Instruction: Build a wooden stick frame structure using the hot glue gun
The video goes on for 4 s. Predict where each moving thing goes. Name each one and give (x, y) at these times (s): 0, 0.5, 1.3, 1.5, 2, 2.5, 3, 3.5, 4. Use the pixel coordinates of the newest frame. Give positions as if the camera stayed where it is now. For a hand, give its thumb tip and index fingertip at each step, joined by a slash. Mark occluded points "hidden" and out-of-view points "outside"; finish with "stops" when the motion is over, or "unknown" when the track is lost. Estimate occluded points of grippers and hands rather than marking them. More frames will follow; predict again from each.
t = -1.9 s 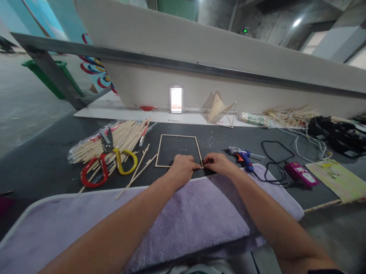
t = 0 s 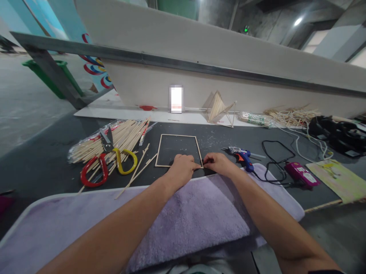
long thin wooden stick: (137, 176) (137, 176) (137, 176) (137, 176) (137, 176) (139, 173) (138, 167) stops
left hand: (194, 168)/(201, 169) (194, 168)/(201, 168) (195, 168)/(202, 168) (195, 168)/(202, 168) (195, 167)/(200, 167) (148, 161)/(154, 153) (153, 142)/(157, 137) (160, 138)/(161, 135) (160, 141)/(161, 136)

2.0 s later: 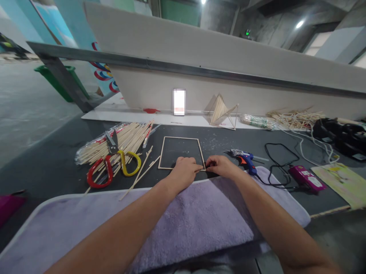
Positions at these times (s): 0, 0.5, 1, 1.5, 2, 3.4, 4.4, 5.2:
long thin wooden stick: (141, 177) (143, 174) (143, 168) stops
left hand: (198, 169)/(203, 169) (152, 163)/(158, 155) (157, 144)/(160, 139) (163, 140)/(164, 137) (163, 143)/(164, 138) (196, 173)/(197, 172) (198, 168)/(199, 170) (198, 169)/(198, 171)
right hand: (208, 170)/(206, 168) (207, 170)/(206, 168) (207, 173)/(205, 168) (206, 172)/(205, 168) (206, 170)/(205, 168) (207, 169)/(202, 159) (208, 168)/(203, 161) (208, 168)/(203, 162)

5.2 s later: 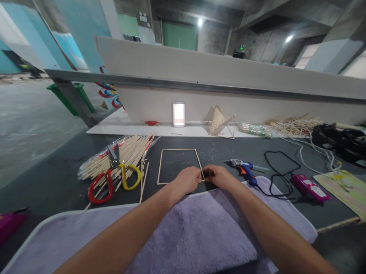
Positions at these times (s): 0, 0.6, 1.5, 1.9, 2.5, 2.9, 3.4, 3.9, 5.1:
left hand: (198, 181)/(199, 183) (198, 180)/(199, 183) (198, 181)/(199, 183) (170, 153)/(172, 150) (164, 153)/(162, 152) (164, 155)/(163, 153) stops
right hand: (208, 179)/(203, 173) (208, 179)/(203, 173) (208, 180)/(203, 173) (208, 165)/(204, 162) (196, 152)/(194, 149) (197, 151)/(194, 149) (197, 152)/(194, 149) (197, 152)/(194, 150) (198, 151)/(197, 145)

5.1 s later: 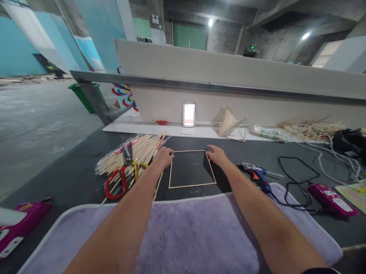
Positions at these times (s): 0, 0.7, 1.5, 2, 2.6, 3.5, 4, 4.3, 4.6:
right hand: (208, 152)/(207, 146) (215, 189)/(211, 181) (219, 183)/(214, 183) (218, 182)/(215, 184) stops

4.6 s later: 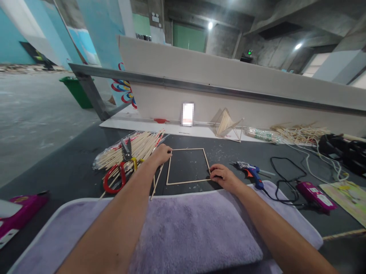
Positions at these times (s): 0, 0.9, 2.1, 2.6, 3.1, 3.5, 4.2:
right hand: (213, 179)/(211, 181) (217, 156)/(213, 152) (205, 155)/(201, 146) (207, 152)/(206, 141) (215, 162)/(208, 158) (216, 177)/(210, 171) (216, 183)/(208, 174)

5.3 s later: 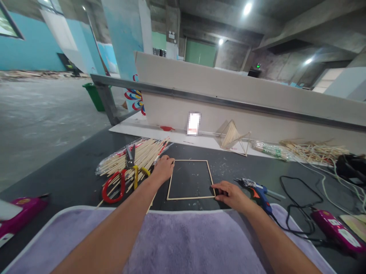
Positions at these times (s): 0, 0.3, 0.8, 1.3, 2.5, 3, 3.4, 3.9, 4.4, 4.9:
right hand: (217, 198)/(211, 188) (217, 197)/(211, 189) (217, 197)/(211, 187) (216, 196)/(211, 187) (217, 196)/(214, 197) (216, 198)/(215, 200) stops

